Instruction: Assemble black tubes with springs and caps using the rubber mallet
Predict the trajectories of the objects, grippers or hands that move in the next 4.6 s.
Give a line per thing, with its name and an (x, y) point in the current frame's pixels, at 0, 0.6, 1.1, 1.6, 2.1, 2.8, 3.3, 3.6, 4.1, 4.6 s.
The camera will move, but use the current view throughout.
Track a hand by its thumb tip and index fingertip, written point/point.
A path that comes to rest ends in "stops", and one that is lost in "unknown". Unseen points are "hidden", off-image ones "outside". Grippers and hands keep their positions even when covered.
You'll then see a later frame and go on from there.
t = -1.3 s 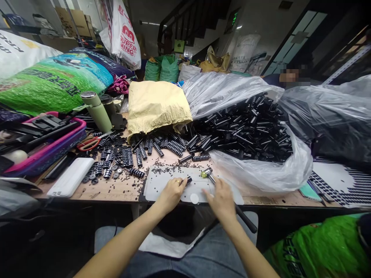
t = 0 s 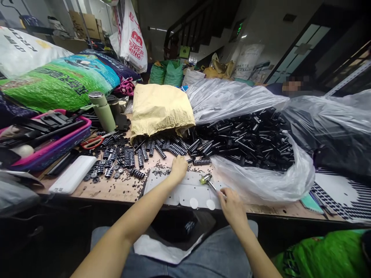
rubber mallet with yellow-green head: (224, 200) (229, 203) (229, 203) (229, 203) (229, 203) (229, 203) (226, 202) (221, 203) (207, 208) (215, 194)
smooth black tube: (187, 161) (196, 184) (200, 196) (185, 192) (182, 193) (186, 189) (180, 187) (180, 188) (174, 189) (179, 221)
ribbed black spring piece: hidden (177, 154) (179, 152) (178, 187) (178, 193) (183, 190) (180, 187) (180, 188) (174, 189) (179, 222)
left hand: (186, 164)/(188, 168) (191, 176)/(192, 178) (188, 160)/(188, 158) (182, 172)/(185, 175) (184, 172)/(185, 180) (186, 192)/(188, 179) (176, 189)/(184, 182) (178, 190)/(184, 184) (196, 205)/(190, 181) (179, 180)/(183, 179)
right hand: (218, 192)/(220, 193) (190, 195)/(200, 169) (193, 210)/(203, 181) (178, 211)/(190, 174) (176, 213)/(187, 174) (181, 200)/(189, 178) (221, 197)/(226, 201) (217, 200)/(215, 206) (202, 205)/(199, 216) (213, 193)/(215, 202)

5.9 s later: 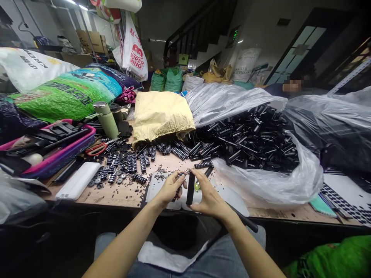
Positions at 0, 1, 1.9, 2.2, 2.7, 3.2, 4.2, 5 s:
rubber mallet with yellow-green head: (227, 205) (227, 205) (199, 204) (205, 198) (227, 205) (225, 204) (220, 202) (220, 202)
smooth black tube: (191, 188) (185, 188) (175, 191) (182, 194) hidden hidden hidden hidden
ribbed black spring piece: (179, 186) (183, 189) (176, 192) (182, 194) hidden hidden hidden hidden
smooth black tube: (208, 171) (208, 171) (208, 171) (208, 171) (206, 171) (230, 185) (176, 194) (176, 195)
ribbed black spring piece: (203, 164) (203, 164) (203, 164) (203, 164) (203, 164) (203, 164) (172, 195) (173, 197)
left hand: (187, 177)/(187, 176) (188, 189)/(187, 179) (195, 208)/(191, 188) (187, 198)/(189, 198) (210, 172)/(209, 173) (217, 178)/(220, 171) (177, 176)/(181, 177) (177, 178)/(182, 182)
right hand: (193, 202)/(192, 170) (180, 202)/(186, 178) (194, 198)/(192, 205) (200, 194)/(201, 201) (222, 189)/(221, 189) (241, 181)/(218, 177) (173, 214)/(177, 175) (172, 215)/(177, 178)

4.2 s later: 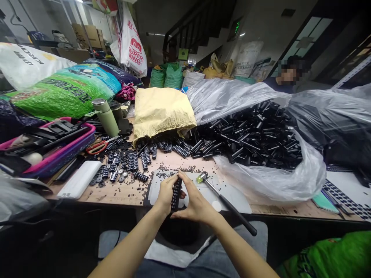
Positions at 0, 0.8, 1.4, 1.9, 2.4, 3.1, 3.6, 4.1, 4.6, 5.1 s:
rubber mallet with yellow-green head: (224, 201) (224, 201) (226, 200) (211, 201) (207, 196) (217, 198) stops
smooth black tube: (179, 194) (178, 195) (183, 190) (177, 191) (189, 206) hidden hidden hidden hidden hidden
ribbed black spring piece: (174, 195) (175, 196) (184, 190) (177, 192) (191, 208) hidden hidden hidden hidden hidden
smooth black tube: hidden hidden hidden hidden hidden (193, 152) (187, 172) (195, 177) (184, 204) (185, 198)
ribbed black spring piece: hidden hidden hidden hidden hidden (164, 159) (181, 168) (180, 176) (170, 180) (177, 193)
left hand: (179, 176)/(183, 176) (179, 177)/(184, 180) (181, 194)/(187, 187) (195, 206)/(191, 186) (188, 190)/(190, 186) (165, 163)/(164, 156) (190, 170)/(188, 170) (185, 179)/(185, 170) (176, 180)/(176, 175) (181, 175)/(185, 176)
right hand: (175, 214)/(179, 174) (175, 214)/(178, 176) (218, 194)/(223, 196) (208, 197)/(206, 207) (206, 192)/(209, 199) (195, 158)/(194, 153) (192, 162)/(194, 162) (190, 179)/(196, 168) (180, 221)/(185, 186) (180, 220)/(188, 177)

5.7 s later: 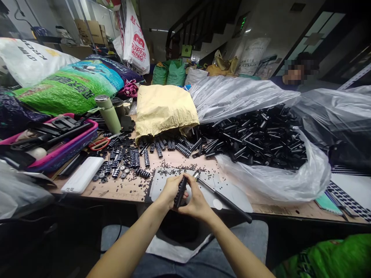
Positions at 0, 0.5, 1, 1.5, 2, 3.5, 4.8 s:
rubber mallet with yellow-green head: (221, 197) (221, 197) (213, 204) (197, 203) (219, 194) (224, 204) (220, 199)
smooth black tube: (182, 193) (188, 184) (186, 185) (178, 187) hidden hidden hidden
ribbed black spring piece: (178, 193) (185, 185) (186, 185) (178, 187) hidden hidden hidden
ribbed black spring piece: hidden hidden hidden hidden (145, 151) (180, 187) (184, 188)
left hand: (185, 171)/(185, 181) (183, 190)/(189, 180) (181, 190)/(189, 183) (192, 195)/(194, 184) (151, 157)/(151, 153) (185, 173)/(188, 173) (182, 191)/(188, 183)
right hand: (179, 207)/(184, 175) (188, 196)/(193, 176) (215, 198)/(215, 207) (193, 201)/(194, 209) (209, 173)/(210, 173) (191, 201)/(190, 168) (205, 190)/(209, 185)

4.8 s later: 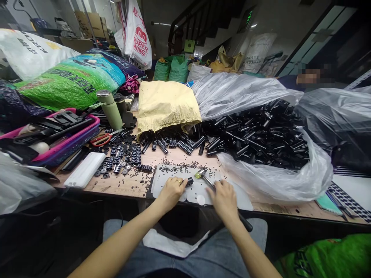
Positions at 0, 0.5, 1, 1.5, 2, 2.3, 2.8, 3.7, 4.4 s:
rubber mallet with yellow-green head: (221, 196) (215, 197) (206, 188) (222, 188) (223, 193) stops
smooth black tube: (185, 184) (184, 182) (179, 184) (180, 187) (180, 187) (180, 187) (182, 216) hidden hidden
ribbed black spring piece: (184, 185) (184, 183) (179, 185) (181, 189) (181, 189) (181, 189) (182, 214) hidden hidden
smooth black tube: hidden hidden hidden hidden (151, 144) (163, 170) (173, 178) (191, 193) (185, 188)
ribbed black spring piece: hidden hidden hidden hidden (133, 146) (148, 155) (176, 171) (175, 182) (181, 189)
left hand: (183, 187)/(189, 180) (190, 193)/(190, 179) (188, 186)/(194, 181) (136, 149)/(136, 149) (136, 146)/(135, 140) (157, 153)/(155, 155) (175, 176)/(173, 174) (179, 173)/(181, 171) (187, 170)/(190, 172)
right hand: (206, 187)/(210, 182) (209, 191)/(210, 201) (201, 185)/(202, 194) (207, 177)/(210, 178) (154, 152)/(151, 153) (166, 168)/(164, 170) (185, 214)/(183, 206) (188, 205)/(193, 176) (181, 204)/(187, 170)

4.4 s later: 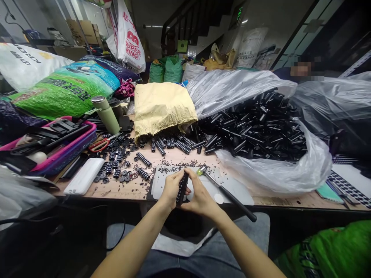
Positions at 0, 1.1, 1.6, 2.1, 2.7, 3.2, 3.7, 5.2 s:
rubber mallet with yellow-green head: (225, 192) (226, 200) (202, 204) (216, 188) stops
smooth black tube: (184, 188) (188, 183) (183, 186) (192, 201) hidden hidden hidden hidden
ribbed black spring piece: (180, 189) (188, 183) (183, 187) (192, 203) hidden hidden hidden hidden
smooth black tube: hidden hidden hidden hidden (201, 149) (200, 152) (193, 176) (186, 190)
ribbed black spring piece: hidden hidden hidden hidden (164, 156) (193, 164) (184, 171) (182, 191)
left hand: (185, 170)/(188, 171) (184, 186)/(191, 181) (202, 201)/(197, 179) (179, 179)/(183, 173) (167, 159)/(169, 158) (196, 165)/(195, 159) (194, 175)/(190, 176) (188, 170)/(192, 178)
right hand: (182, 203)/(185, 170) (224, 200)/(223, 207) (201, 204)/(201, 212) (214, 187)/(218, 195) (207, 149)/(205, 150) (207, 156)/(205, 156) (188, 189)/(189, 160) (181, 207)/(188, 172)

